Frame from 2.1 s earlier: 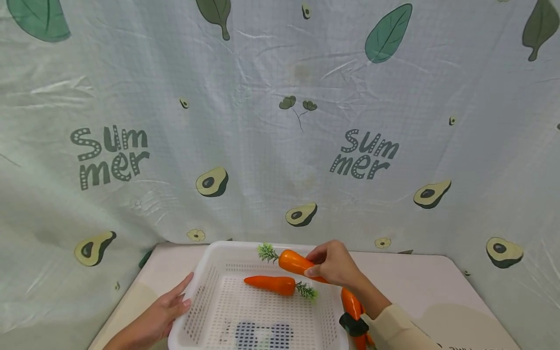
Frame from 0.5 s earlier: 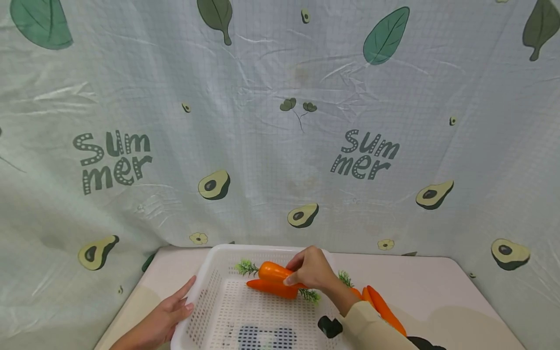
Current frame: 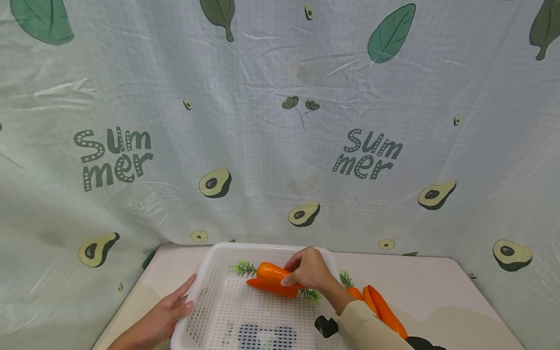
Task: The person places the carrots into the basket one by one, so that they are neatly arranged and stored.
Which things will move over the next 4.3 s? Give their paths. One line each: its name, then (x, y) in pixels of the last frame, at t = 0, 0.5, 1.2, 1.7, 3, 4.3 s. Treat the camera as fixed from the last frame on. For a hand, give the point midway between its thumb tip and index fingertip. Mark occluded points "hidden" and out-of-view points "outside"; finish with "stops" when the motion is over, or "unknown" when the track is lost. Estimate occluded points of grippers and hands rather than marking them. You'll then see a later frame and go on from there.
orange toy carrot with green top: (278, 276) (276, 277) (273, 281) (272, 283) (270, 286) (275, 291)
right hand: (280, 277) (277, 277) (273, 280) (272, 280) (269, 286) (276, 271)

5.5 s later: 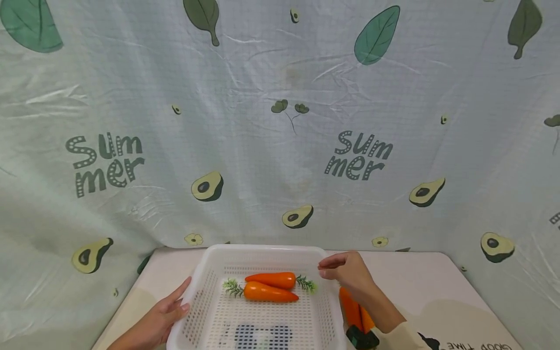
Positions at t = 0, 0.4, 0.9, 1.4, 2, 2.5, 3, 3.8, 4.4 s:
orange toy carrot with green top: (381, 316) (381, 316) (381, 316) (381, 316) (381, 312) (379, 309) (379, 308) (380, 303) (381, 301)
right hand: (316, 269) (337, 275) (354, 284) (372, 300) (377, 315) (381, 319) (382, 318) (383, 312) (383, 310)

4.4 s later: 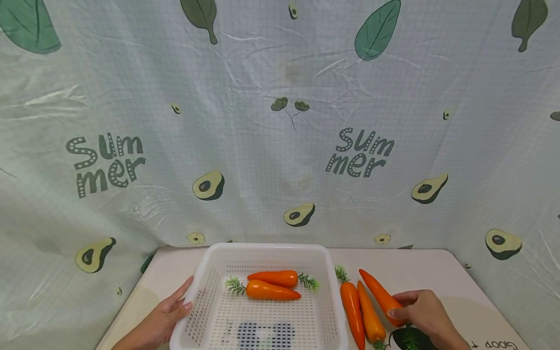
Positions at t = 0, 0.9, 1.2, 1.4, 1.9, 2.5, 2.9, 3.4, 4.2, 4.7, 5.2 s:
orange toy carrot with green top: (383, 298) (379, 291) (376, 287) (375, 285) (368, 282) (359, 280) (353, 279) (348, 279) (332, 279) (325, 279) (317, 280)
right hand: (386, 307) (381, 300) (378, 296) (377, 294) (372, 289) (365, 288) (360, 287) (356, 288) (342, 286) (334, 286) (327, 287)

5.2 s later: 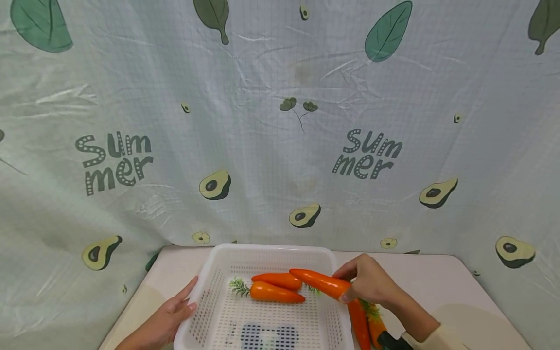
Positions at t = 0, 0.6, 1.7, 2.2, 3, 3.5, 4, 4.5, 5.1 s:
orange toy carrot with green top: (324, 283) (316, 286) (300, 289) (290, 291) (278, 293) (273, 293) (270, 295) (267, 297) (264, 300)
right hand: (333, 291) (324, 293) (312, 297) (300, 295) (289, 298) (285, 296) (281, 298) (278, 300) (275, 301)

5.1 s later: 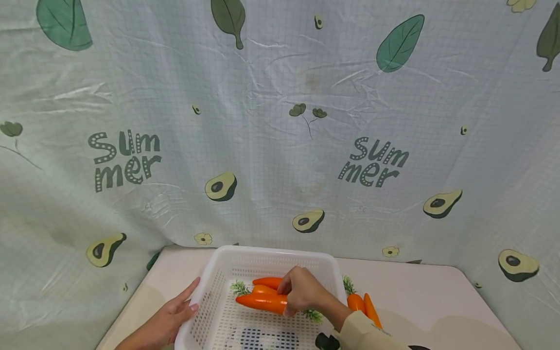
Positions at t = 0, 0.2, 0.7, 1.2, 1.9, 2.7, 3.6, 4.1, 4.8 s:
lighter orange toy carrot with green top: (372, 312) (372, 312) (372, 312) (372, 312) (372, 312) (372, 312) (372, 312) (372, 312) (389, 323)
right hand: (277, 306) (277, 306) (275, 305) (276, 305) (278, 305) (302, 278) (355, 291) (371, 323) (376, 333)

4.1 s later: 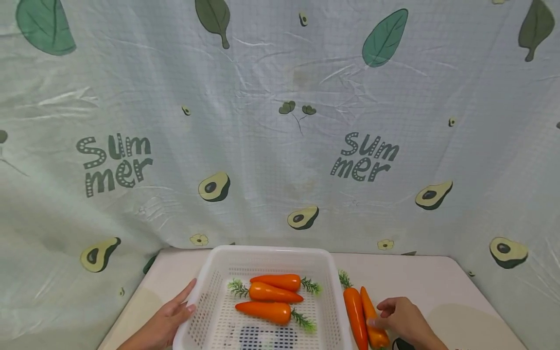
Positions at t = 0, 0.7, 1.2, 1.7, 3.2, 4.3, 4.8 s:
lighter orange toy carrot with green top: (373, 319) (371, 317) (374, 316) (373, 308) (370, 300) (364, 292) (357, 289)
right hand: (367, 316) (373, 325) (375, 323) (376, 318) (369, 305) (362, 298) (355, 295)

